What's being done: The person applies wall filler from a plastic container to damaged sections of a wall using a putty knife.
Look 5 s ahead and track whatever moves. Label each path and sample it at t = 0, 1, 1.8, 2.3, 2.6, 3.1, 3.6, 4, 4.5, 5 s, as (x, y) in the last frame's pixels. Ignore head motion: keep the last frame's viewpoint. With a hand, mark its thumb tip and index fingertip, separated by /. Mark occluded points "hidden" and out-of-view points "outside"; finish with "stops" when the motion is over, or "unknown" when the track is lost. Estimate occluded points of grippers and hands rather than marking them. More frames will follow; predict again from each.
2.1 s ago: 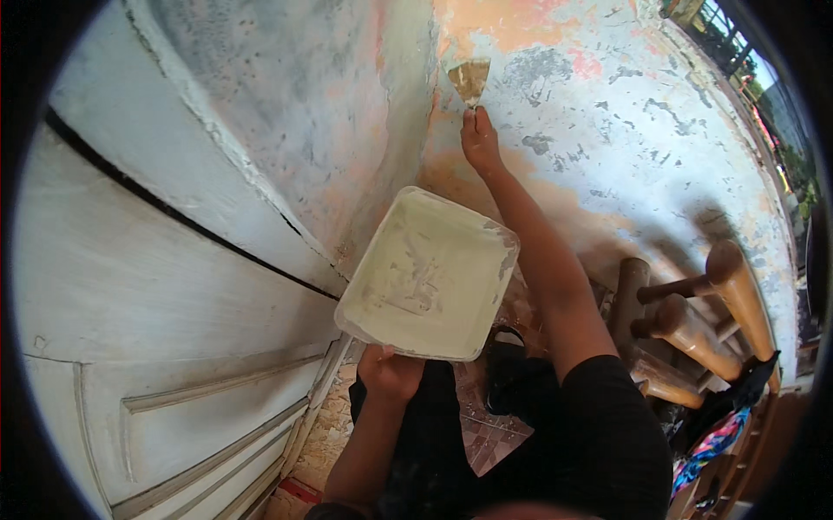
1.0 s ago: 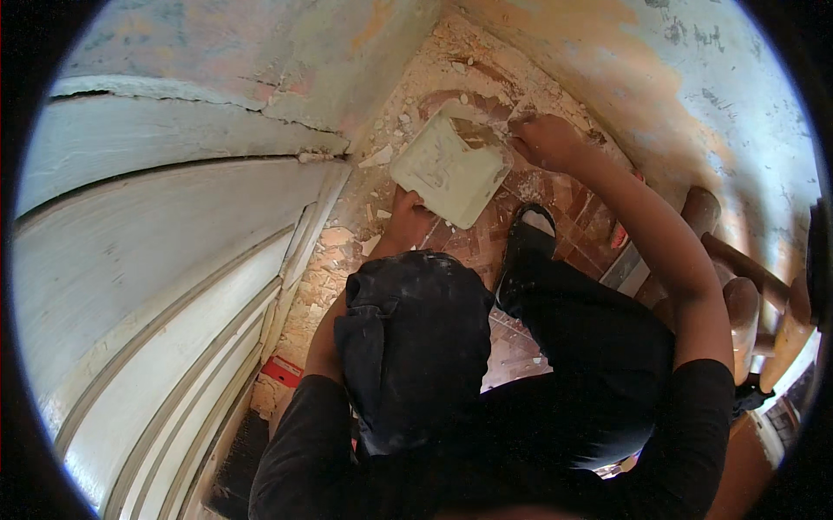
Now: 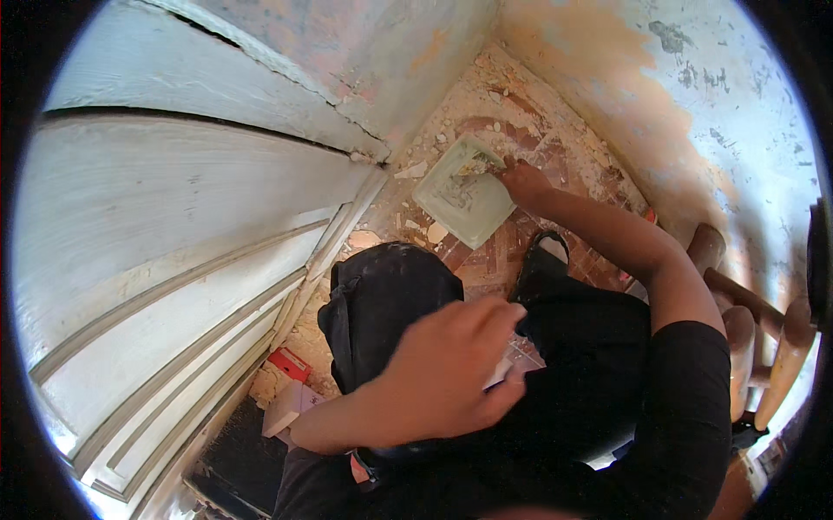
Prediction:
metal putty knife: (487, 166) outside outside outside outside outside outside outside outside outside
left hand: (513, 365)/(515, 304) (498, 342)/(508, 292) (475, 323)/(481, 269) (472, 325)/(479, 270) (478, 328)/(479, 274) (476, 327)/(476, 275) (474, 324)/(476, 276) (468, 324)/(475, 274) (477, 321)/(487, 272) (473, 327)/(481, 277)
right hand: (517, 200)/(500, 179) (566, 40)/(563, 21) outside outside outside outside outside (559, 3)/(555, 8) (534, 6)/(523, 8) outside

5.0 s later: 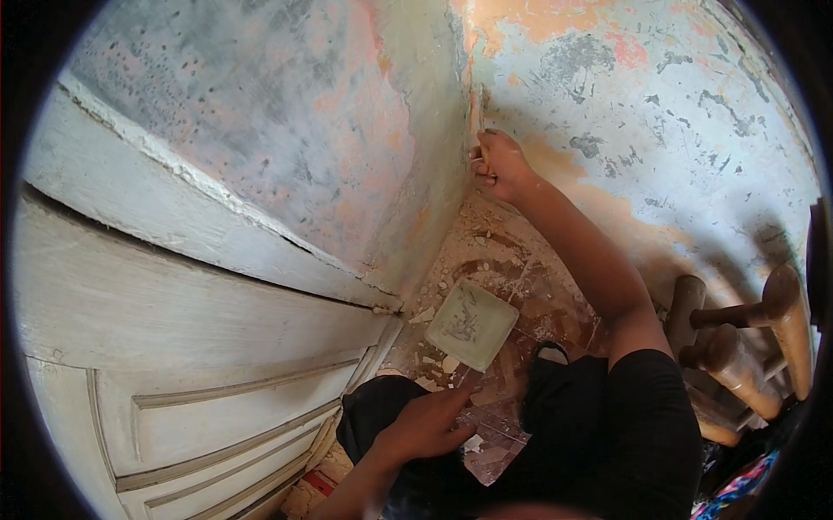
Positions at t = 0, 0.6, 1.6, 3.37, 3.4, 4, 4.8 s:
metal putty knife: (480, 120) (471, 111) (479, 115) (471, 310) (471, 309) (477, 313) (471, 301)
right hand: (479, 136)/(478, 133) (472, 133)/(472, 118) (480, 141)/(476, 121) (498, 310)/(485, 307) (498, 310)/(486, 307) (502, 315)/(491, 311) (495, 306)/(482, 302)

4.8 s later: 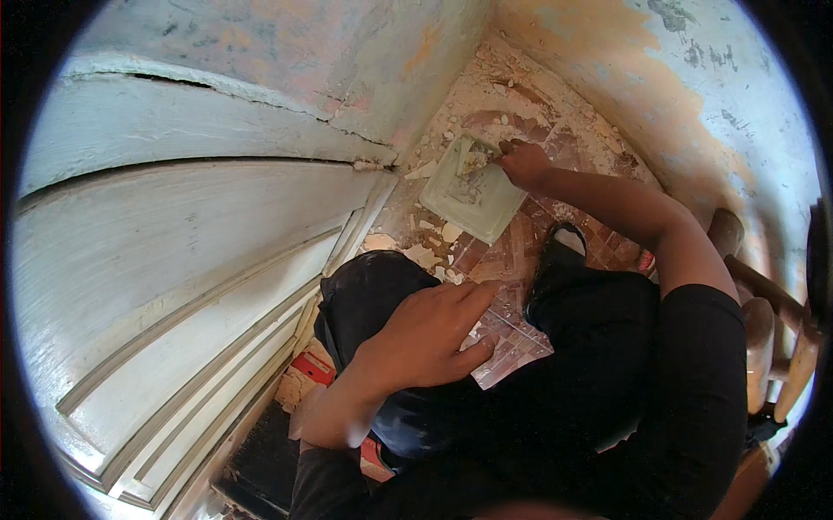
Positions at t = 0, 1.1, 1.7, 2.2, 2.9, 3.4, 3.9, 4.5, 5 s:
metal putty knife: (483, 159) outside outside outside outside outside outside outside outside
left hand: (488, 339)/(493, 286) (476, 336)/(482, 281) (468, 333)/(472, 279) (467, 333)/(472, 279) (467, 331)/(473, 277) (462, 328)/(472, 276) (460, 326)/(468, 278) (470, 330)/(476, 278) (466, 329)/(468, 280)
right hand: (512, 169)/(495, 162) outside outside outside outside outside outside outside outside

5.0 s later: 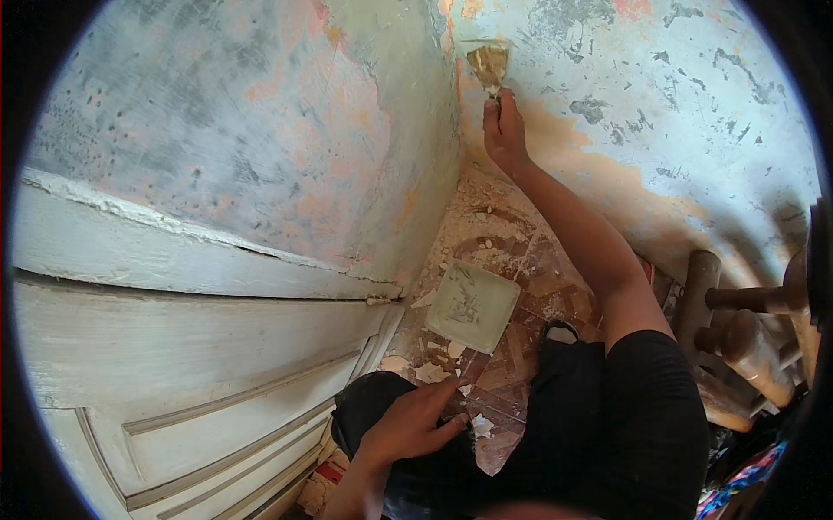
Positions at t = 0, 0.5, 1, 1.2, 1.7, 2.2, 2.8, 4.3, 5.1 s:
metal putty knife: (491, 75) (492, 73) (492, 85) (490, 83) (492, 86) (487, 85) (512, 68) (488, 70) (499, 68)
left hand: (463, 419)/(462, 381) (463, 419)/(465, 380) (463, 419)/(466, 379) (460, 419)/(464, 377) (464, 419)/(465, 380) (464, 422)/(464, 380) (490, 423)/(493, 381) (485, 435)/(485, 395) (479, 428)/(481, 387)
right hand: (488, 106)/(492, 98) (487, 104)/(493, 99) (493, 110)/(497, 106) (493, 107)/(497, 105) (493, 110)/(497, 105) (511, 112)/(507, 96) (541, 100)/(527, 79) (517, 108)/(509, 90) (530, 98)/(509, 74)

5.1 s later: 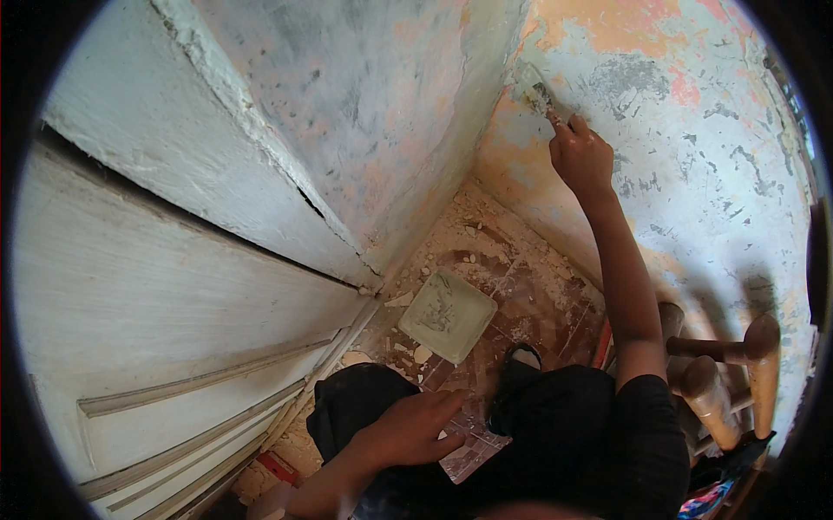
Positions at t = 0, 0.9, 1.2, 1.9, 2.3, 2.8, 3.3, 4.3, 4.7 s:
metal putty knife: (544, 101) (549, 92) (540, 111) (540, 106) (541, 112) (531, 102) (527, 87) (510, 86) (529, 113)
left hand: (463, 433)/(467, 393) (459, 432)/(462, 394) (456, 433)/(459, 394) (459, 431)/(458, 399) (458, 430)/(463, 388) (469, 423)/(472, 384) (482, 412)/(485, 379) (468, 409)/(475, 377) (478, 403)/(490, 374)
right hand: (562, 136)/(552, 110) (562, 125)/(554, 109) (558, 136)/(550, 128) (554, 130)/(547, 122) (561, 143)/(551, 128) (542, 123)/(537, 109) (527, 106)/(525, 94) (522, 106)/(515, 95) (547, 137)/(538, 122)

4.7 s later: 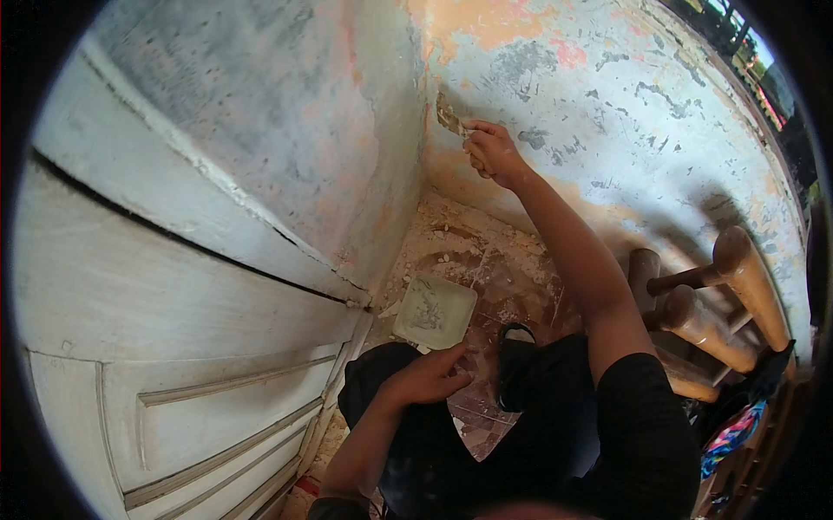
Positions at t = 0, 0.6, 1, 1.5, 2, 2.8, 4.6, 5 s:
metal putty knife: (452, 120) (428, 107) (420, 100) (443, 111) (425, 102) (455, 99) (452, 94) (432, 71)
left hand: (469, 377)/(474, 351) (454, 377)/(454, 349) (439, 382)/(442, 355) (455, 373)/(458, 348) (442, 379)/(445, 351) (472, 372)/(472, 343) (453, 373)/(457, 347) (461, 369)/(463, 343)
right hand: (472, 136)/(463, 125) (428, 123)/(428, 113) (414, 124)/(407, 118) (451, 133)/(441, 126) (426, 124)/(418, 118) (482, 116)/(480, 107) (463, 128)/(458, 111) (434, 79)/(433, 79)

